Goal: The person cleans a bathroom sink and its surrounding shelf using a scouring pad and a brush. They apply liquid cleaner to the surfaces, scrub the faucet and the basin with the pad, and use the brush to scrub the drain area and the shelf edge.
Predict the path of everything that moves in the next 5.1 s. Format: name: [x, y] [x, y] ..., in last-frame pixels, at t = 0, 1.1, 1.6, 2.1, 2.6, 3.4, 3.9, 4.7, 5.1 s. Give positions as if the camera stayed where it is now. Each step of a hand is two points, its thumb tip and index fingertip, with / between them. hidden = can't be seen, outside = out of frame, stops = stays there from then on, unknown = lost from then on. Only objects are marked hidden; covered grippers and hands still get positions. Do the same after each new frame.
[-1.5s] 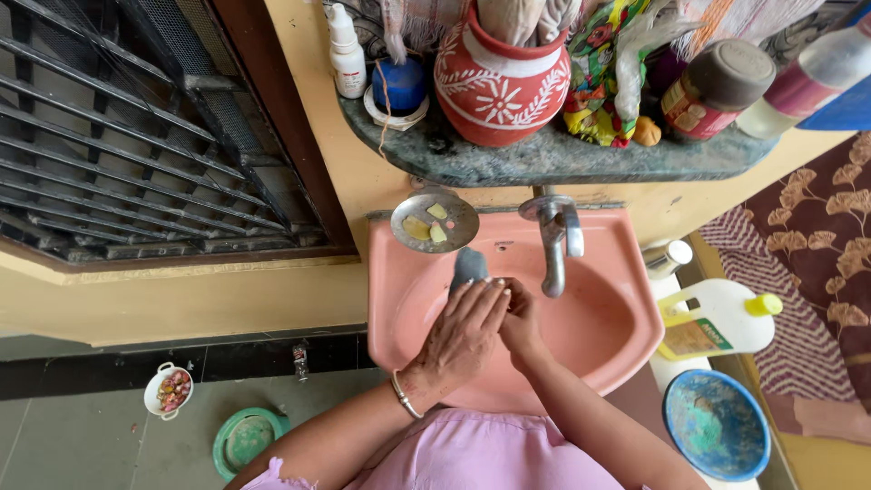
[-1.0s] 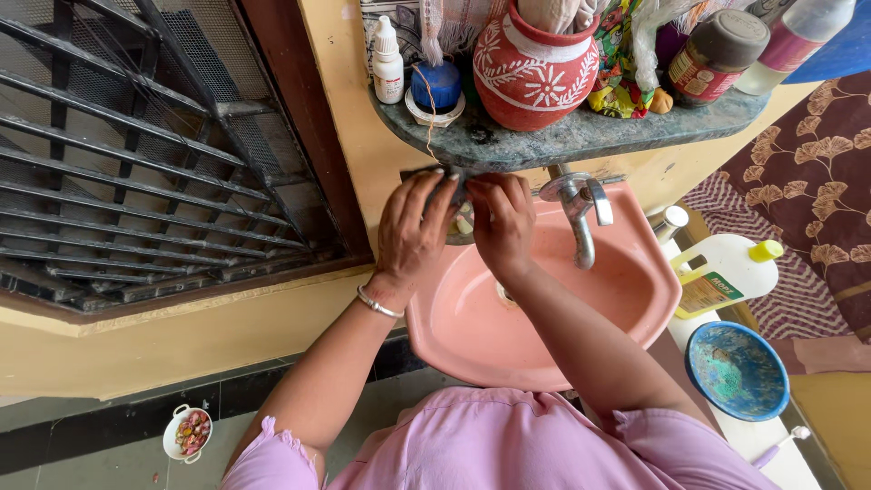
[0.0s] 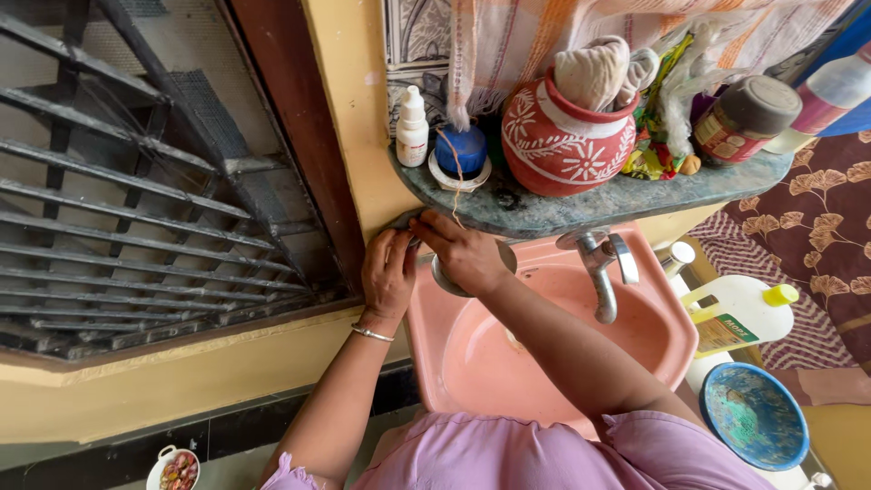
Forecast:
grey scouring pad with steel wool: [410, 229] [384, 187] [409, 240] [423, 247] [433, 231] [417, 237] [427, 252] [421, 241] [364, 177]
left hand: [414, 240]/[409, 229] [413, 215]/[410, 199] [404, 257]/[400, 245] [414, 266]/[425, 247] [416, 248]/[421, 232] [397, 260]/[400, 244] [435, 268]/[439, 254] [400, 267]/[402, 249] [366, 211]/[366, 187]
right hand: [442, 241]/[418, 218] [446, 220]/[440, 202] [414, 285]/[403, 268] [437, 328]/[427, 318] [454, 316]/[449, 310] [408, 295]/[411, 252] [434, 306]/[441, 266] [401, 303]/[411, 255] [360, 257]/[383, 193]

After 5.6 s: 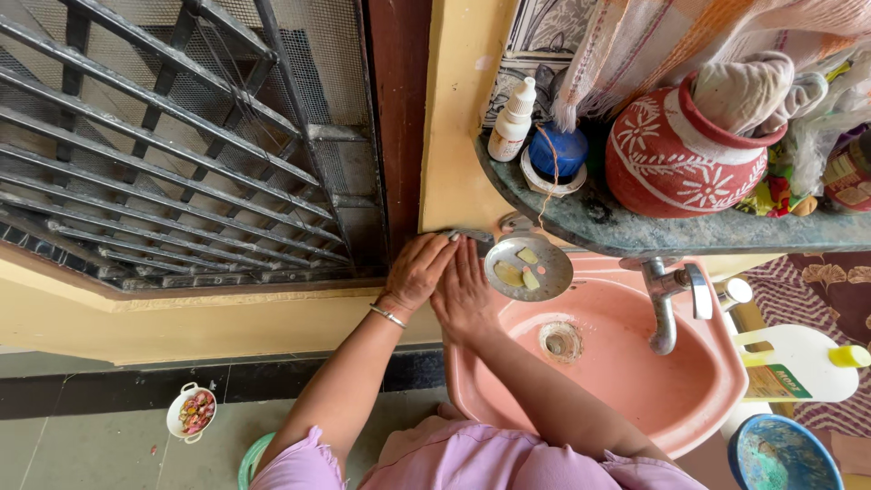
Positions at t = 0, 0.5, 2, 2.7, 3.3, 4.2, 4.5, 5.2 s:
grey scouring pad with steel wool: [467, 235] [468, 238] [544, 302] hidden hidden [584, 260] [623, 330] [624, 360]
left hand: [445, 257]/[454, 237] [449, 255]/[458, 238] [484, 285]/[487, 268] [519, 287]/[497, 248] [517, 285]/[497, 251] [506, 287]/[486, 267] [627, 302]/[652, 280] [719, 273]/[715, 270]
right hand: [434, 289]/[457, 243] [459, 290]/[466, 248] [550, 280]/[556, 274] [557, 225]/[567, 209] [550, 243]/[563, 225] [597, 250]/[603, 239] [640, 295]/[618, 285] [638, 323]/[611, 313]

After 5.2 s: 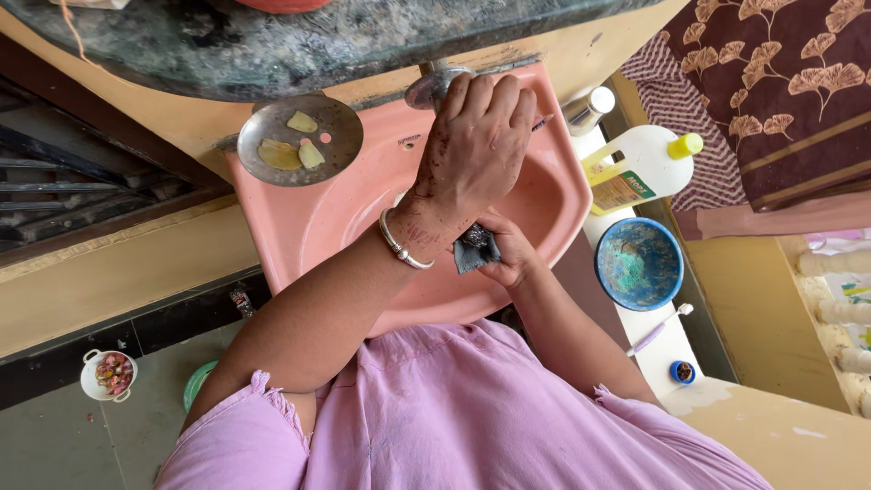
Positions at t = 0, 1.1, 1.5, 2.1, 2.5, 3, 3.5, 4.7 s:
grey scouring pad with steel wool: [475, 248] [466, 235] [476, 223] [504, 223] [456, 228] [477, 244] [491, 223] [628, 257]
left hand: [519, 117]/[514, 113] [558, 152]/[513, 161] [557, 152]/[516, 160] [544, 155]/[513, 160] [540, 154]/[506, 161] [541, 153]/[512, 156] [538, 158]/[507, 162] [529, 161]/[492, 173]
right hand: [484, 202]/[457, 197] [475, 240]/[471, 228] [467, 223]/[479, 242] [511, 195]/[481, 195] [467, 240]/[467, 224] [470, 213]/[474, 191] [497, 198]/[491, 182] [623, 264]/[634, 257]

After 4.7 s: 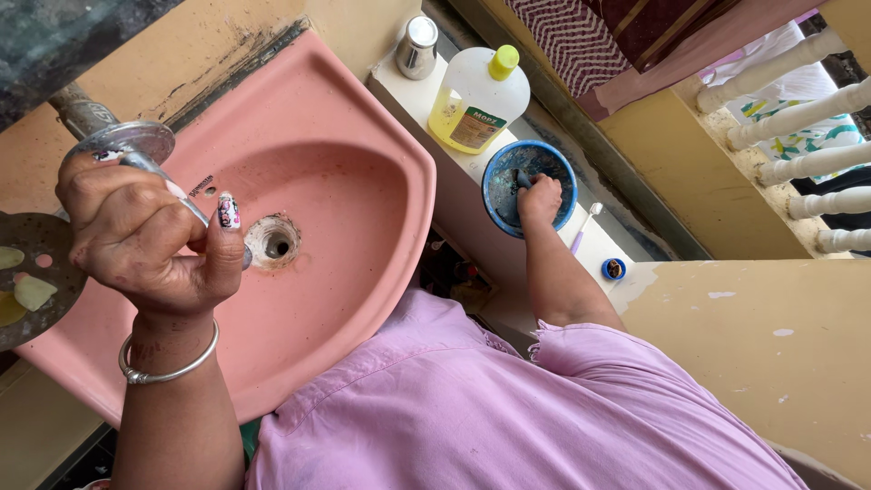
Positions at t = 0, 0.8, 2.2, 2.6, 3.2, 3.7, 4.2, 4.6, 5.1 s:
grey scouring pad with steel wool: [525, 182] [536, 195] [129, 211] [146, 214] hidden hidden hidden hidden hidden
left hand: [227, 209]/[202, 238] [228, 206]/[200, 245] [50, 392]/[71, 388] [23, 406]/[41, 401] [21, 225]/[19, 212] [13, 241]/[4, 228] outside outside outside
right hand: [524, 191]/[532, 180] [546, 188]/[537, 174] [143, 226]/[124, 194] [142, 226]/[102, 210] [158, 191]/[138, 161] [125, 195]/[89, 163] [119, 208]/[68, 178] [217, 223]/[179, 198] [53, 332]/[4, 328]

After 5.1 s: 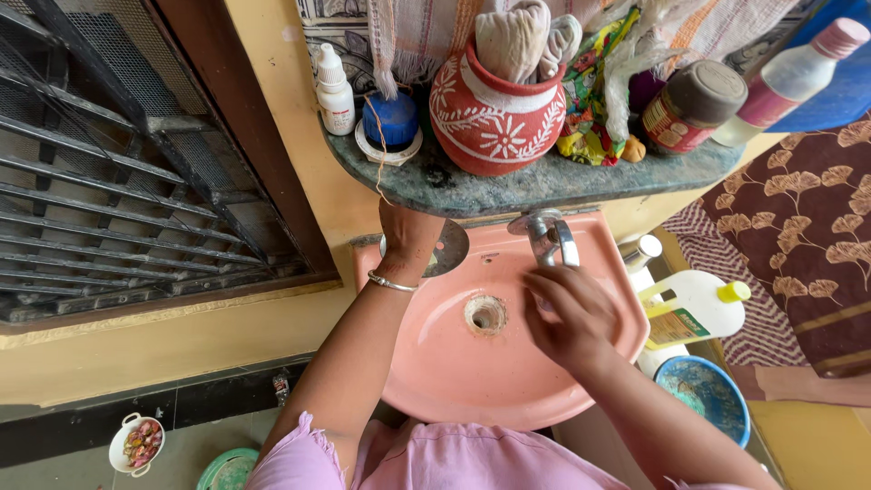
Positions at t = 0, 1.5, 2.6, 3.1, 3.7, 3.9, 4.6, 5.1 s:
left hand: [441, 188]/[436, 198] [430, 171]/[413, 153] [417, 187]/[412, 180] [428, 194]/[419, 181] [371, 189]/[367, 178] [351, 205]/[338, 210] [474, 184]/[463, 166] [487, 195]/[474, 180]
right hand: [533, 286]/[533, 274] [414, 208]/[419, 185] [420, 239]/[418, 217] [432, 244]/[435, 222] [392, 242]/[394, 200] [369, 259]/[366, 200] [434, 208]/[444, 189] [472, 232]/[477, 212]

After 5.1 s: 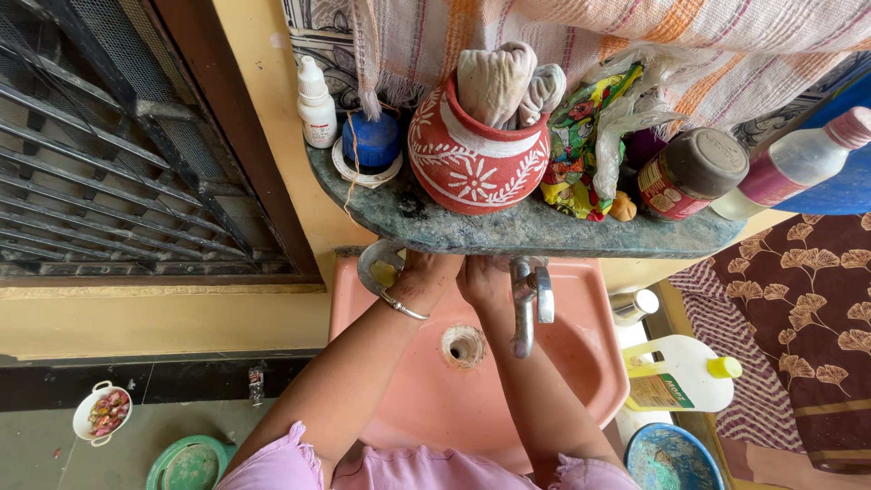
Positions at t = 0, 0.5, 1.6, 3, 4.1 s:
left hand: [476, 218]/[466, 201] [473, 202]/[466, 192] [492, 247]/[492, 258] [481, 239]/[477, 235] [494, 281]/[490, 264]
right hand: [459, 252]/[467, 233] [452, 223]/[458, 208] [483, 266]/[480, 249] [489, 266]/[484, 252] [526, 213]/[527, 201]

